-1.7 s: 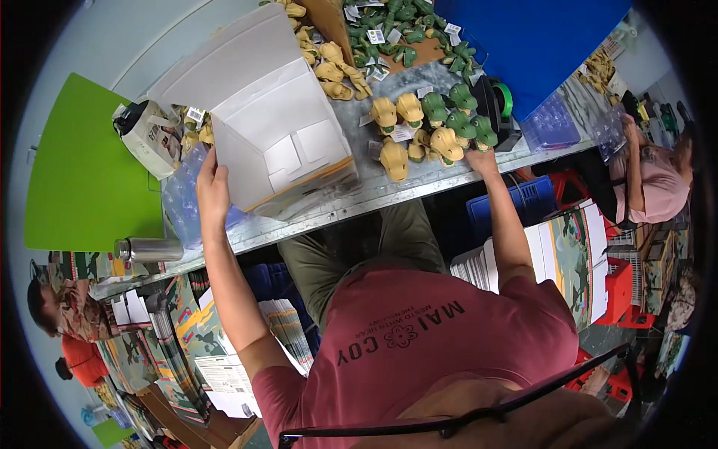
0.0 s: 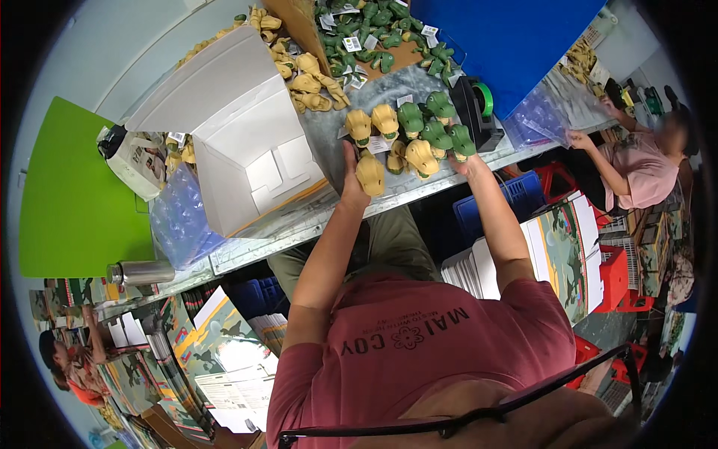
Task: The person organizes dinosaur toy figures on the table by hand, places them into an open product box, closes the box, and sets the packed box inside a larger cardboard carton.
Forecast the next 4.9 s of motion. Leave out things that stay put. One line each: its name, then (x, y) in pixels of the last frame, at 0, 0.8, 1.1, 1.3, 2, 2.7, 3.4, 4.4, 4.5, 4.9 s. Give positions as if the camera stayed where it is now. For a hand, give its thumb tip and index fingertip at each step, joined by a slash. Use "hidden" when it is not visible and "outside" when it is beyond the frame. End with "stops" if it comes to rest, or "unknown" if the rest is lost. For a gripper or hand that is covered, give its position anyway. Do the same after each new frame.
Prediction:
clear tray of yellow and green toy dinosaurs: (408, 140) (466, 121) (468, 88) (402, 78) (198, 145) (235, 125) (253, 104) (186, 157) (185, 158) (180, 160)
left hand: (347, 144)/(370, 141) (384, 117)/(411, 116) (345, 70)/(406, 72) (213, 92)/(306, 71) (119, 183)/(138, 164) (137, 146)/(175, 112) (148, 129)/(185, 96) (127, 178)/(146, 144) (124, 181)/(144, 146) (126, 187)/(143, 155)
right hand: (447, 120)/(433, 121) (513, 106)/(496, 101) (545, 76)/(512, 71) (506, 39)/(470, 47) (244, 81)/(239, 91) (290, 78)/(274, 80) (313, 35)/(297, 45) (215, 84)/(213, 93) (213, 87)/(210, 95) (219, 91)/(225, 89)

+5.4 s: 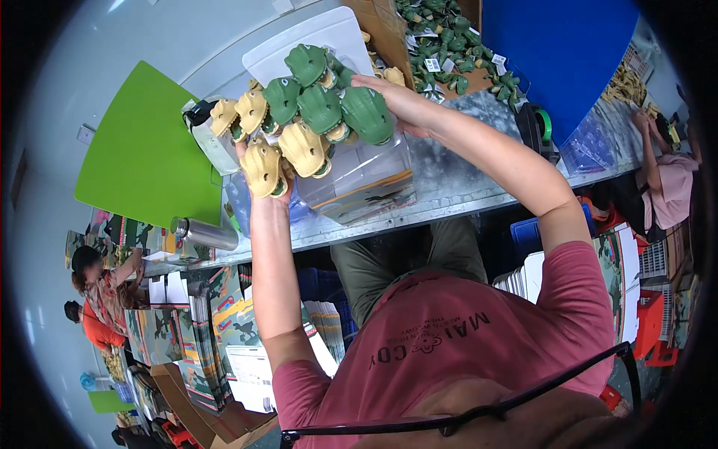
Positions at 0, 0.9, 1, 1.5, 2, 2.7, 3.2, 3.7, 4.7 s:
dinosaur-print product box: (359, 172) (359, 172) (359, 172) (359, 172) (359, 172) (359, 172) (359, 172) (359, 172) (384, 146)
clear tray of yellow and green toy dinosaurs: (303, 127) (360, 108) (361, 109) (362, 118) (370, 126) (369, 121) (368, 125) stops
left hand: (240, 130)/(261, 109) (287, 98)/(309, 87) (288, 100)/(309, 88) (303, 108)/(325, 98) (327, 122)/(341, 123) (336, 125)/(347, 127) (320, 135)/(334, 130) (375, 186)/(360, 166) (376, 192)/(377, 187)
right hand: (354, 83)/(347, 84) (407, 74)/(393, 70) (408, 75)/(396, 71) (403, 84)/(392, 82) (400, 101)/(392, 104) (402, 103)/(403, 110) (406, 91)/(400, 102) (407, 85)/(403, 95) (409, 99)/(408, 89)

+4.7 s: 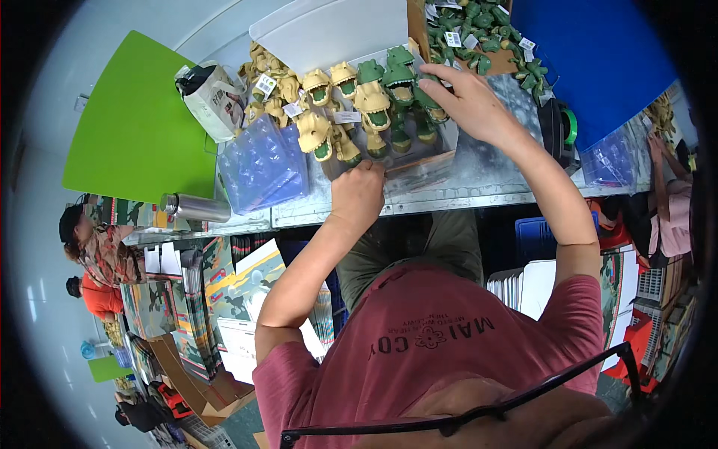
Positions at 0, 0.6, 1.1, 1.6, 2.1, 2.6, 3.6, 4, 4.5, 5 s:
dinosaur-print product box: (387, 140) (387, 137) (383, 135) (383, 134) (383, 134) (378, 137) (374, 120) (367, 119) (371, 118) (373, 122)
clear tray of yellow and green toy dinosaurs: (376, 112) (378, 114) (377, 113) (377, 110) (376, 111) (373, 116) (377, 110) (360, 109) (378, 122) (383, 123)
left hand: (375, 181)/(377, 175) (388, 180)/(377, 181) (393, 183)/(381, 177) (348, 153)/(336, 120) (352, 155)/(327, 114) (339, 172)/(313, 133) (326, 173)/(310, 140) (326, 159)/(311, 135) (316, 126)/(310, 102) (307, 131)/(305, 113)
right hand: (423, 85)/(423, 70) (433, 112)/(428, 85) (434, 119)/(429, 91) (442, 119)/(434, 88) (440, 118)/(430, 89) (434, 126)/(426, 98) (353, 173)/(330, 152) (342, 161)/(321, 135) (321, 89)/(315, 81) (329, 105)/(320, 94)

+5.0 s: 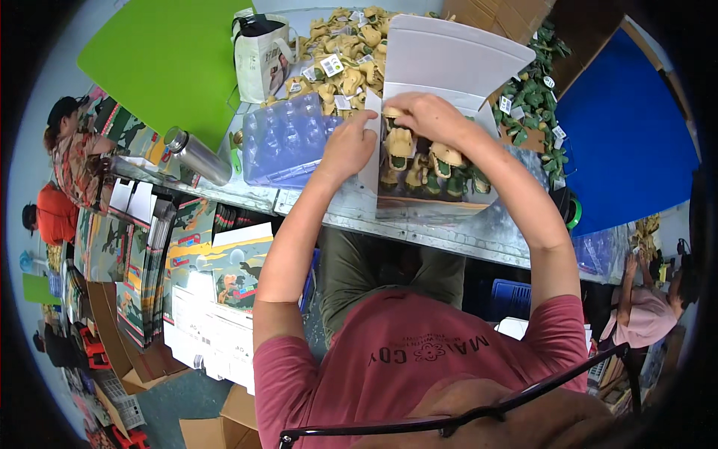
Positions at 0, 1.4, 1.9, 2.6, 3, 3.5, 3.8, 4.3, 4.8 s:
dinosaur-print product box: (435, 152) (432, 149) (432, 149) (427, 144) (424, 140) (424, 141) (427, 152) (426, 161) (429, 162)
left hand: (369, 130)/(373, 113) (438, 184)/(440, 142) (436, 178)/(439, 139) (383, 119)/(359, 96) (409, 142)/(388, 114) (391, 125)/(368, 82) (384, 120)/(374, 98) (367, 136)/(390, 116) (406, 207)/(423, 157)
right hand: (400, 117)/(394, 103) (482, 194)/(470, 162) (480, 197)/(466, 164) (490, 131)/(492, 117) (452, 136)/(463, 117) (461, 125)/(478, 95) (462, 126)/(466, 108) (485, 158)/(470, 138) (460, 216)/(463, 175)

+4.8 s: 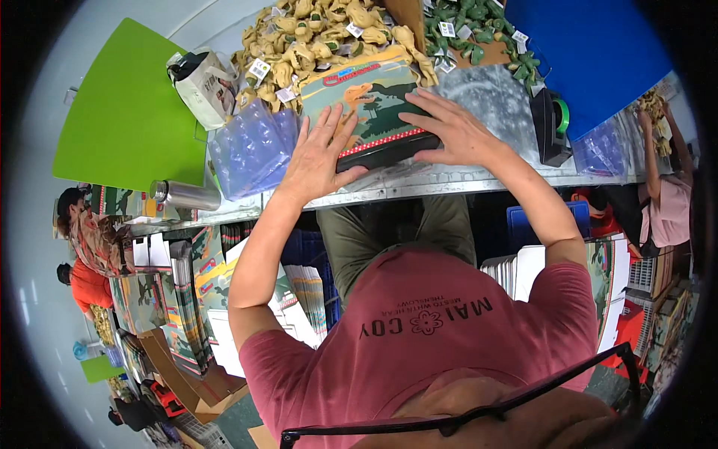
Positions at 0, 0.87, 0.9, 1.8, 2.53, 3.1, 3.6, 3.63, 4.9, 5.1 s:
left hand: (362, 169)/(355, 117) (357, 162)/(358, 121) (356, 162)/(358, 121) (365, 167)/(359, 130) (369, 162)/(357, 130) (368, 162)/(356, 128) (368, 162)/(355, 128) (369, 162)/(356, 129) (376, 163)/(387, 136) (377, 160)/(387, 134)
right hand: (419, 158)/(404, 116) (420, 141)/(412, 116) (420, 141)/(412, 116) (425, 155)/(415, 128) (560, 140)/(558, 144) (562, 160)/(556, 159) (555, 163)/(550, 163) (554, 163)/(550, 163) (394, 155)/(414, 120) (397, 153)/(419, 120)

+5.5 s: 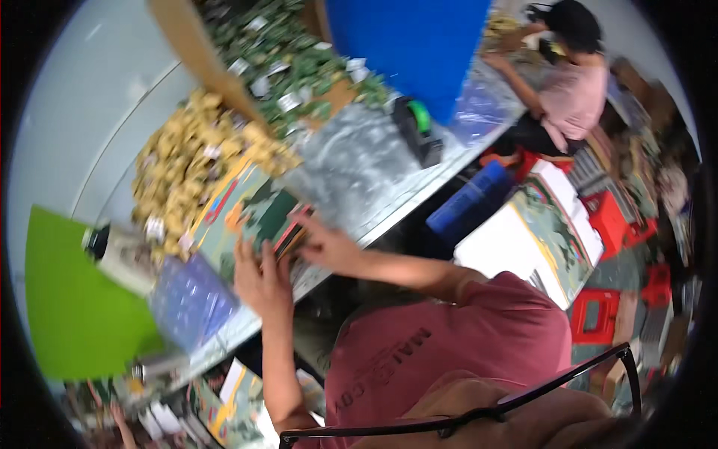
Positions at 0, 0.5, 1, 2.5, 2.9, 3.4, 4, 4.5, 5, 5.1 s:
dinosaur-print product box: (252, 222) (270, 209) (219, 273) outside outside outside outside outside outside outside
left hand: (283, 255)/(267, 242) (246, 250)/(237, 238) (236, 335)/(207, 342) outside outside outside outside outside outside outside
right hand: (303, 248)/(297, 215) (309, 170)/(305, 168) (254, 204)/(257, 178) (328, 419)/(314, 417) (315, 439)/(288, 429) outside outside outside outside outside

